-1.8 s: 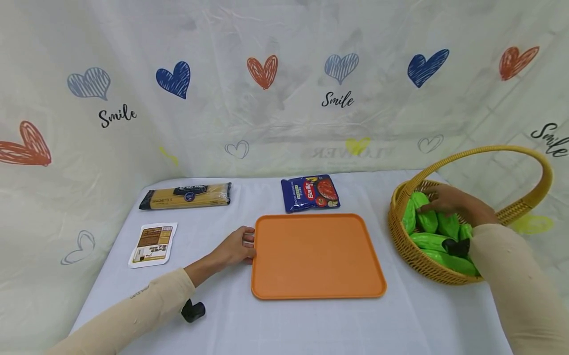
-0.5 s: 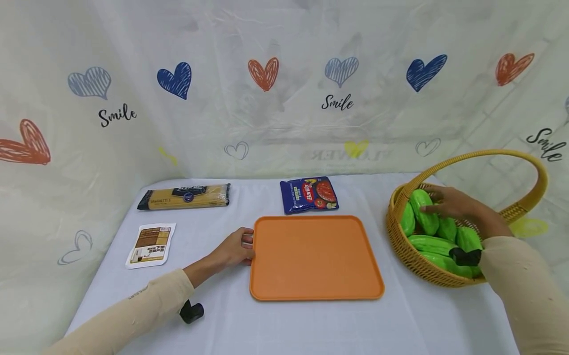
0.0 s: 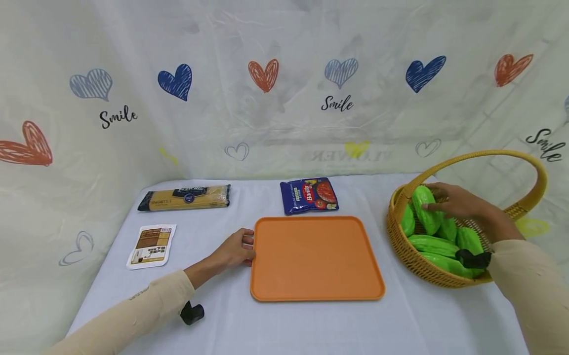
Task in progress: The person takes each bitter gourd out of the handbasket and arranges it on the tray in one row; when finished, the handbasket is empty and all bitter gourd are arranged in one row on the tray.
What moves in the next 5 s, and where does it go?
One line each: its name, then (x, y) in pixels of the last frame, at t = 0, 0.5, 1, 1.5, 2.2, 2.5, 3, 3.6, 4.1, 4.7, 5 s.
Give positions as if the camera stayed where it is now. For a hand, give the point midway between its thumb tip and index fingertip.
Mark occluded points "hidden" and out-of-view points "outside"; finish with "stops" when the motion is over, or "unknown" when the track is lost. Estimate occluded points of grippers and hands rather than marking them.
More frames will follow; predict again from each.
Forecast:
green bitter gourd: (426, 210) (427, 208) (427, 214) (427, 222) (409, 241) (391, 248) (363, 258) (340, 265) (325, 263) (308, 250) (301, 244)
right hand: (433, 196) (434, 194) (433, 199) (434, 208) (414, 227) (393, 233) (365, 240) (341, 248) (326, 245) (310, 234) (302, 230)

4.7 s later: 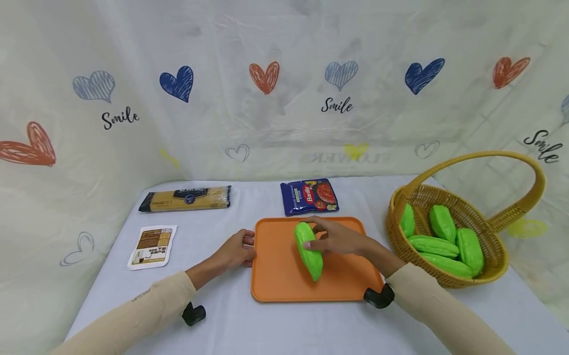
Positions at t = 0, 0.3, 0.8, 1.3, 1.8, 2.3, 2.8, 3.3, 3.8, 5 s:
green bitter gourd: (309, 250) (302, 244) (292, 242) (284, 240) (276, 240) (272, 238) stops
right hand: (310, 234) (302, 230) (293, 226) (286, 226) (280, 226) (278, 223) (276, 223) (280, 222) (297, 217) (358, 235)

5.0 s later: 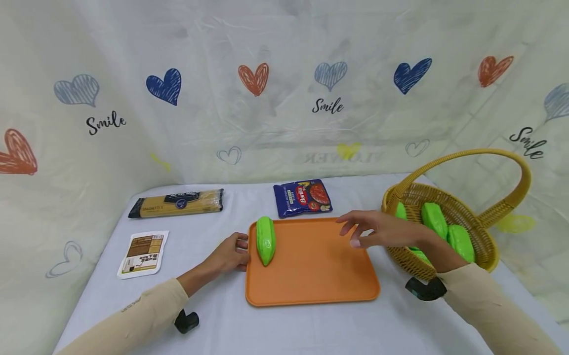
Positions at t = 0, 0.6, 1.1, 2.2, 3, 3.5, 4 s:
right hand: (352, 235) (402, 239) (426, 221) (411, 195) (408, 204) stops

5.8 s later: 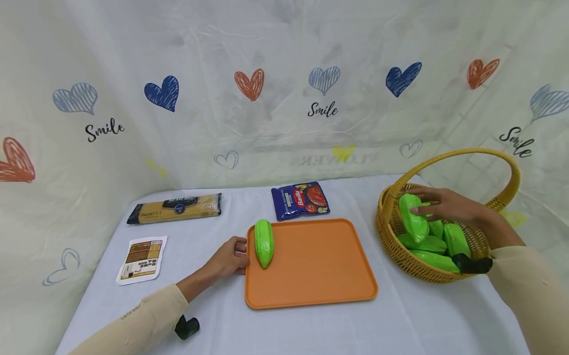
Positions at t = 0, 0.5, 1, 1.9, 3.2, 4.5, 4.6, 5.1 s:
green bitter gourd: (413, 218) (419, 235) (410, 247) (357, 253) (311, 247) (286, 241) (285, 241) (280, 241)
right hand: (418, 202) (419, 216) (407, 227) (357, 236) (312, 231) (288, 227) (287, 227) (283, 226)

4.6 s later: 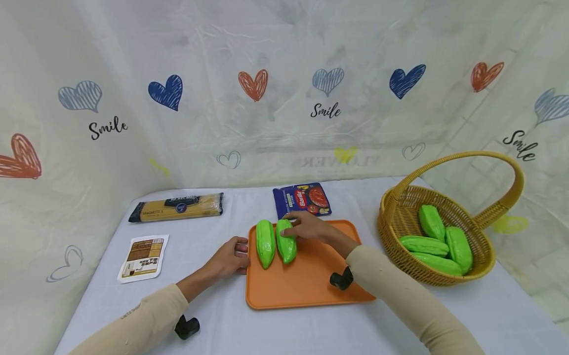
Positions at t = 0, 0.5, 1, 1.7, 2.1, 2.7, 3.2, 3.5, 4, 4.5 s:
right hand: (289, 227) (285, 227) (288, 226) (299, 222) (315, 220) (346, 229) (391, 238) (416, 233) (428, 215) (429, 204)

